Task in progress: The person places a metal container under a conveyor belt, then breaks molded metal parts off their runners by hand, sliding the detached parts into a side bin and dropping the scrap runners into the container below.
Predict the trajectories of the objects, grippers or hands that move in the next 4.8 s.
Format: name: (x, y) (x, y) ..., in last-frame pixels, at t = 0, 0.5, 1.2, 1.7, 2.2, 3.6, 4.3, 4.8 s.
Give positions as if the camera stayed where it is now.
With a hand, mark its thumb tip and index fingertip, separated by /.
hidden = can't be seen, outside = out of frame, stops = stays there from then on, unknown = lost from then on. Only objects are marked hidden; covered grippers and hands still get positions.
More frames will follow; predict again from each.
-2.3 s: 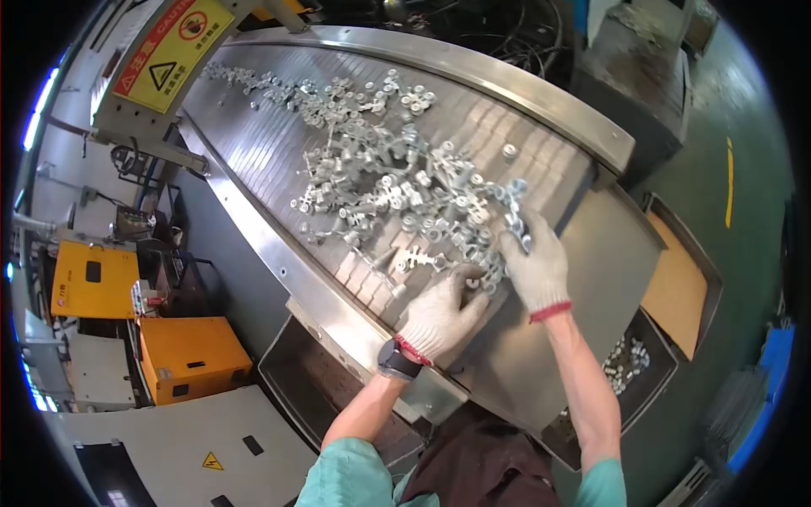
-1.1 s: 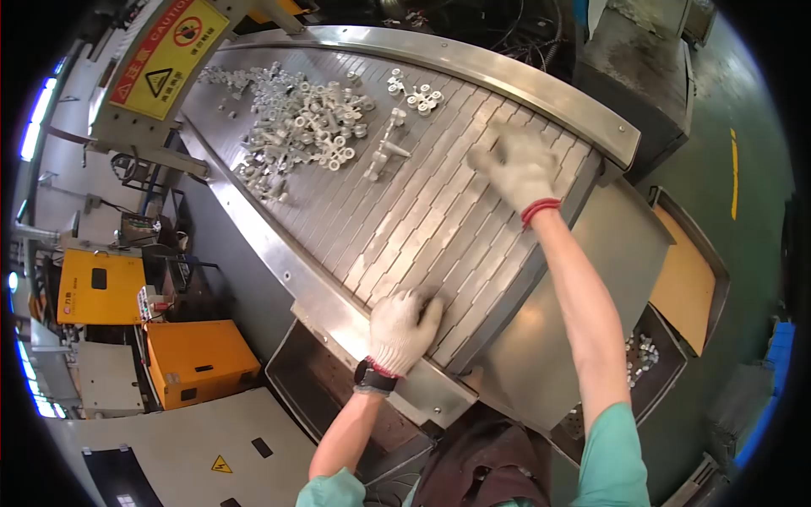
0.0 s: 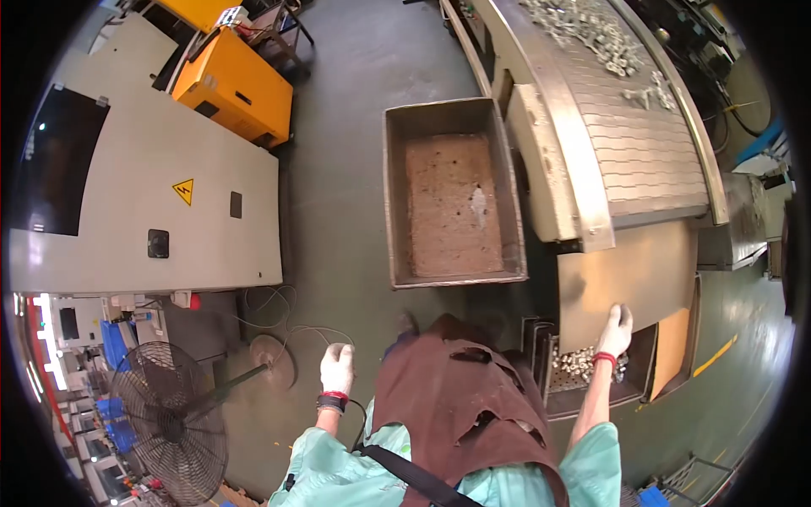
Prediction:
empty rusty metal container: (452, 193) (441, 192) (462, 187) (445, 196) (452, 193) (436, 97) (450, 87) (450, 87)
short metal runner with round parts: hidden hidden hidden hidden hidden hidden (576, 43) (586, 63)
left hand: (348, 348)/(349, 349) (276, 271)/(276, 268) (286, 242)/(282, 238) (368, 270)/(359, 252) (404, 265)/(394, 259) (395, 150)/(388, 153) (589, 56)/(571, 38) (595, 71)/(590, 71)
right hand: (616, 306)/(623, 305) (372, 279)/(391, 266) (467, 266)/(487, 264) (457, 266)/(479, 264) (502, 274)/(516, 263) (477, 127)/(488, 134) (602, 127)/(606, 129) (604, 127)/(609, 130)

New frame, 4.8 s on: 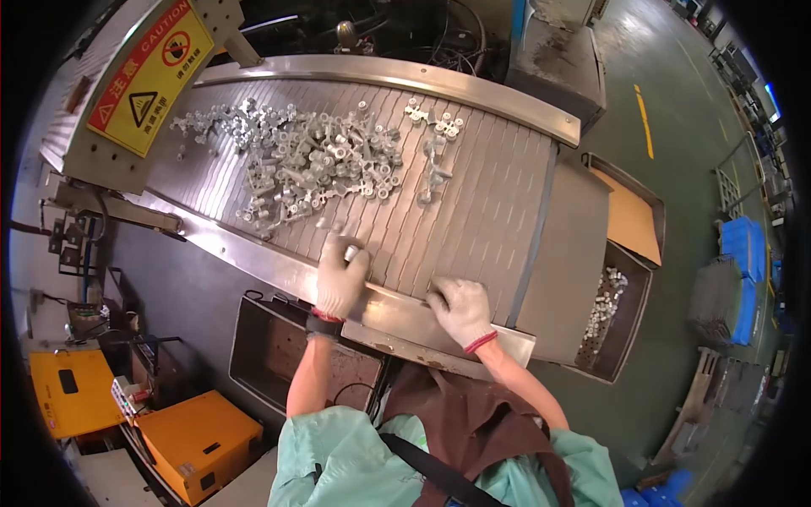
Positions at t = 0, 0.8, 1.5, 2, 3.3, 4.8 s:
short metal runner with round parts: (347, 252) (449, 293) (471, 275) (486, 275) (478, 260) hidden
long metal runner with stem and round parts: (432, 171) (432, 171) (432, 171) (432, 171) (432, 171) (404, 250)
left hand: (363, 253)/(357, 247) (436, 280)/(425, 275) (479, 289)/(469, 254) (489, 281)/(480, 269) (456, 270)/(456, 260) (354, 282)/(352, 270)
right hand: (432, 296)/(436, 285) (464, 266)/(464, 267) (486, 251)/(484, 247) (498, 241)/(494, 238) (482, 229)/(473, 235) (426, 206)/(427, 200)

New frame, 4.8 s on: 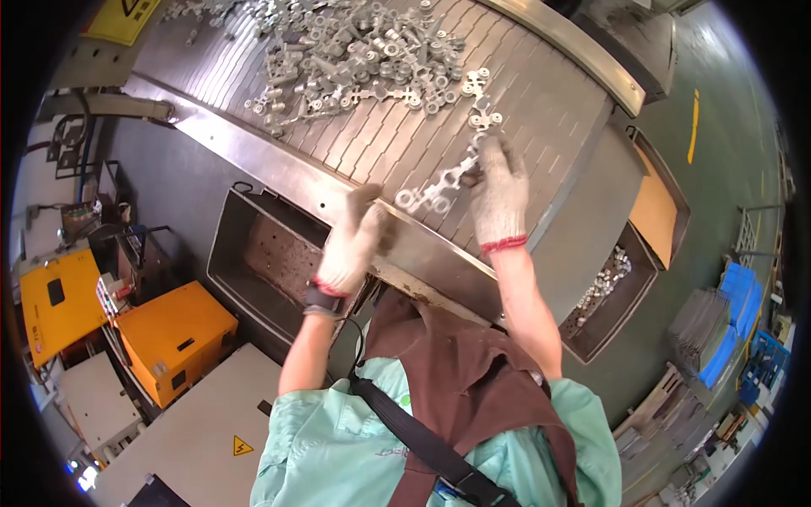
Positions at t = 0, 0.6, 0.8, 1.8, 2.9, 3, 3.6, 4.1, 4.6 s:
long metal runner with stem and round parts: (444, 180) (483, 227) (473, 232) (505, 269) (467, 237) (469, 235) (462, 196) (492, 182) (251, 188)
left hand: (380, 207)/(377, 190) (460, 203)/(455, 210) (453, 206)/(451, 226) (545, 264)/(530, 274) (483, 226)/(480, 237) (482, 218)/(482, 233) (474, 202)/(466, 191) (495, 202)/(485, 204) (274, 188)/(276, 191)
right hand: (488, 141)/(484, 132) (514, 203)/(499, 202) (510, 222)/(511, 213) (588, 256)/(562, 227) (520, 203)/(511, 196) (527, 198)/(515, 191) (504, 171)/(496, 177) (524, 152)/(512, 148) (462, 199)/(485, 170)

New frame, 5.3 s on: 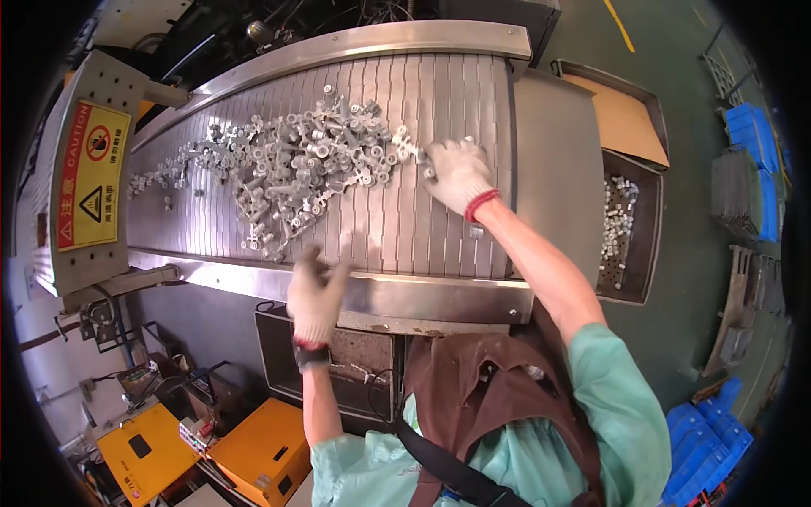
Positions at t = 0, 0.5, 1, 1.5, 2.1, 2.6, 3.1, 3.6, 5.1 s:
metal runner with clover-shaped clusters: (423, 157) (448, 193) (476, 205) (477, 201) (433, 195) (407, 197) (413, 186) (409, 221) hidden
left hand: (344, 269)/(317, 252) (435, 197)/(421, 180) (474, 215)/(462, 194) (479, 211)/(462, 188) (446, 200)/(431, 197) (419, 198)/(406, 198) (411, 198)/(392, 169) (382, 203)/(389, 225) (295, 283)/(291, 270)
right hand: (431, 178)/(437, 160) (456, 213)/(464, 179) (482, 183)/(508, 162) (492, 166)/(505, 163) (422, 160)/(436, 159) (406, 151)/(421, 119) (423, 148)/(416, 170) (441, 181)/(427, 205) (377, 196)/(390, 179)

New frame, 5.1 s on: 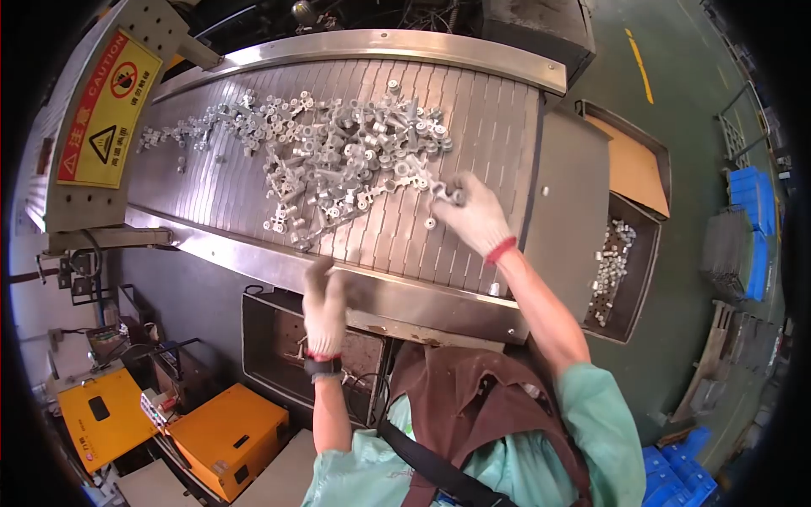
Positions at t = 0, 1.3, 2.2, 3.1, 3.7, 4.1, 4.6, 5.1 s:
tangled pile of molded metal parts: (348, 158) (348, 158) (348, 158) (348, 158) (348, 158) (348, 158) (345, 163) (333, 167)
branched metal runner with round parts: (433, 185) (456, 211) (462, 226) (457, 208) (444, 195) (251, 298) hidden hidden
left hand: (336, 273)/(329, 259) (431, 183)/(434, 194) (457, 240)/(445, 214) (456, 220)/(452, 232) (449, 215)/(449, 219) (265, 282)/(272, 288) (284, 285)/(281, 279) (304, 204)/(335, 204)
right hand: (437, 203)/(448, 189) (485, 176)/(479, 204) (474, 189)/(463, 209) (466, 164)/(456, 169) (442, 194)/(450, 199) (423, 133)/(448, 100) (419, 148)/(430, 130) (377, 168)/(391, 147)

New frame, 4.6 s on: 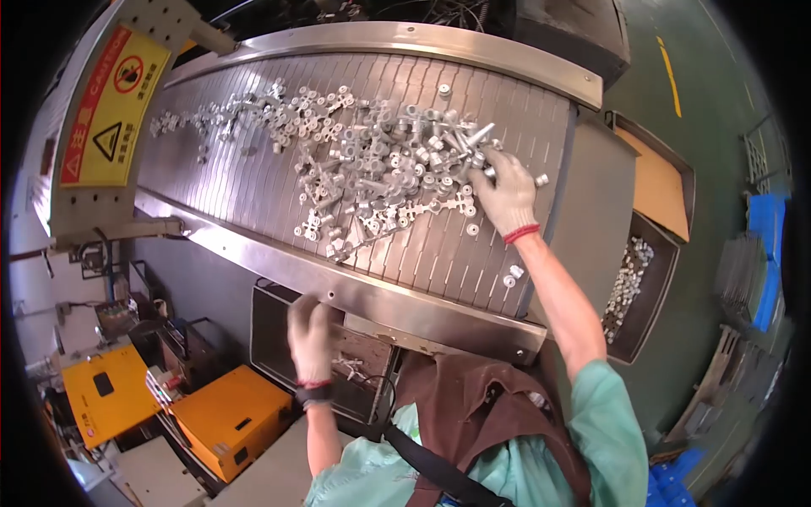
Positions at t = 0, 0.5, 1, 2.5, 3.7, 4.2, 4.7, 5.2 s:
tangled pile of molded metal parts: (387, 171) (373, 175) (284, 129) stops
branched metal runner with round parts: hidden hidden hidden (449, 256) (442, 247) (290, 309) (305, 335) (305, 335)
small cylindrical metal part: hidden hidden hidden (401, 214) (401, 214) (401, 214) (472, 235) hidden
left hand: (322, 306)/(317, 296) (343, 215)/(376, 217) (307, 166)/(283, 171) (460, 261)/(447, 256) (441, 225)/(458, 239) (268, 296)/(288, 295) (275, 282)/(263, 272) (341, 142)/(330, 144)
right hand: (474, 171)/(485, 152) (426, 186)/(442, 165) (388, 224)/(390, 192) (459, 232)/(464, 229) (447, 265)/(454, 260) (446, 248)/(458, 219) (372, 216)/(387, 203) (481, 208)/(484, 198)

